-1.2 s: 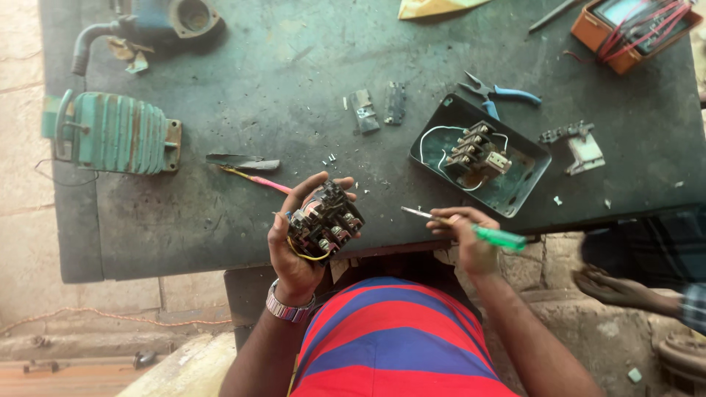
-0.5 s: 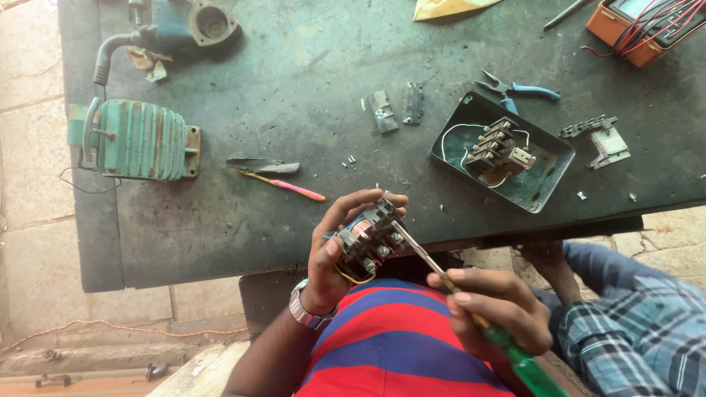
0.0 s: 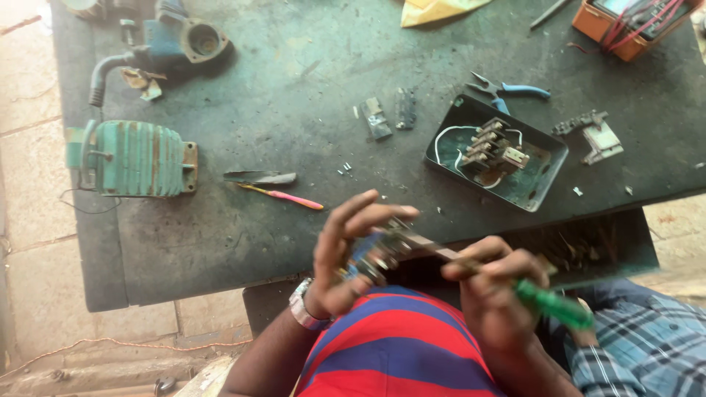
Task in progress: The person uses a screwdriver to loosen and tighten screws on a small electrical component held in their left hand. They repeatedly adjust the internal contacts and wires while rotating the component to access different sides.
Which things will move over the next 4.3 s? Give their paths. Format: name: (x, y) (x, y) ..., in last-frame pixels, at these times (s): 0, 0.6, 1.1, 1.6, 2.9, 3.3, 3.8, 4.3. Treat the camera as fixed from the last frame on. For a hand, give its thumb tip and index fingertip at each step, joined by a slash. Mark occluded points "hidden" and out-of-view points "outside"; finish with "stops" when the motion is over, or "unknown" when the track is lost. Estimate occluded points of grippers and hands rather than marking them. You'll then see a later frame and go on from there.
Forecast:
black electrical contactor with wires: (375, 253) (406, 301) (516, 388) outside (217, 283) (225, 264) (331, 252) (352, 264)
green-handled screwdriver: (494, 276) (577, 289) (642, 318) (652, 330) (402, 188) stops
pink and yellow toothbrush: (278, 194) (278, 194) (278, 194) (278, 194) (268, 194) (321, 220) (356, 252) (455, 213)
left hand: (367, 278)/(370, 193) (414, 353)/(391, 247) outside/(479, 325) outside (167, 301)/(170, 262) (175, 271)/(186, 234) (284, 224)/(313, 199) (312, 236)/(339, 204)
right hand: (477, 281)/(483, 277) (581, 296)/(581, 292) (652, 331)/(653, 336) (657, 339)/(657, 345) (292, 204)/(289, 195) (350, 228)/(344, 221) (396, 240)/(381, 225) (463, 192)/(456, 186)

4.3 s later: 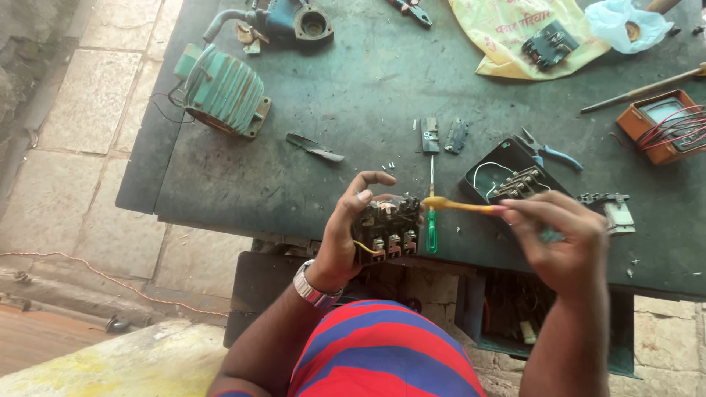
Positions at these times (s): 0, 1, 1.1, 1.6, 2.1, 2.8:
black electrical contactor with wires: (387, 229) (391, 226) (386, 224) (399, 228) (386, 224) (310, 223)
pink and yellow toothbrush: (493, 210) (511, 217) (529, 220) (487, 232) (455, 192) (392, 222)
left hand: (366, 192)/(393, 179) (368, 193)/(393, 177) (361, 188)/(387, 173) (385, 209)/(396, 176) (362, 206)/(384, 178) (275, 212)/(293, 178)
right hand: (499, 203)/(496, 196) (511, 215)/(514, 207) (529, 213)/(530, 206) (503, 232)/(507, 224) (465, 217)/(462, 204) (399, 235)/(400, 227)

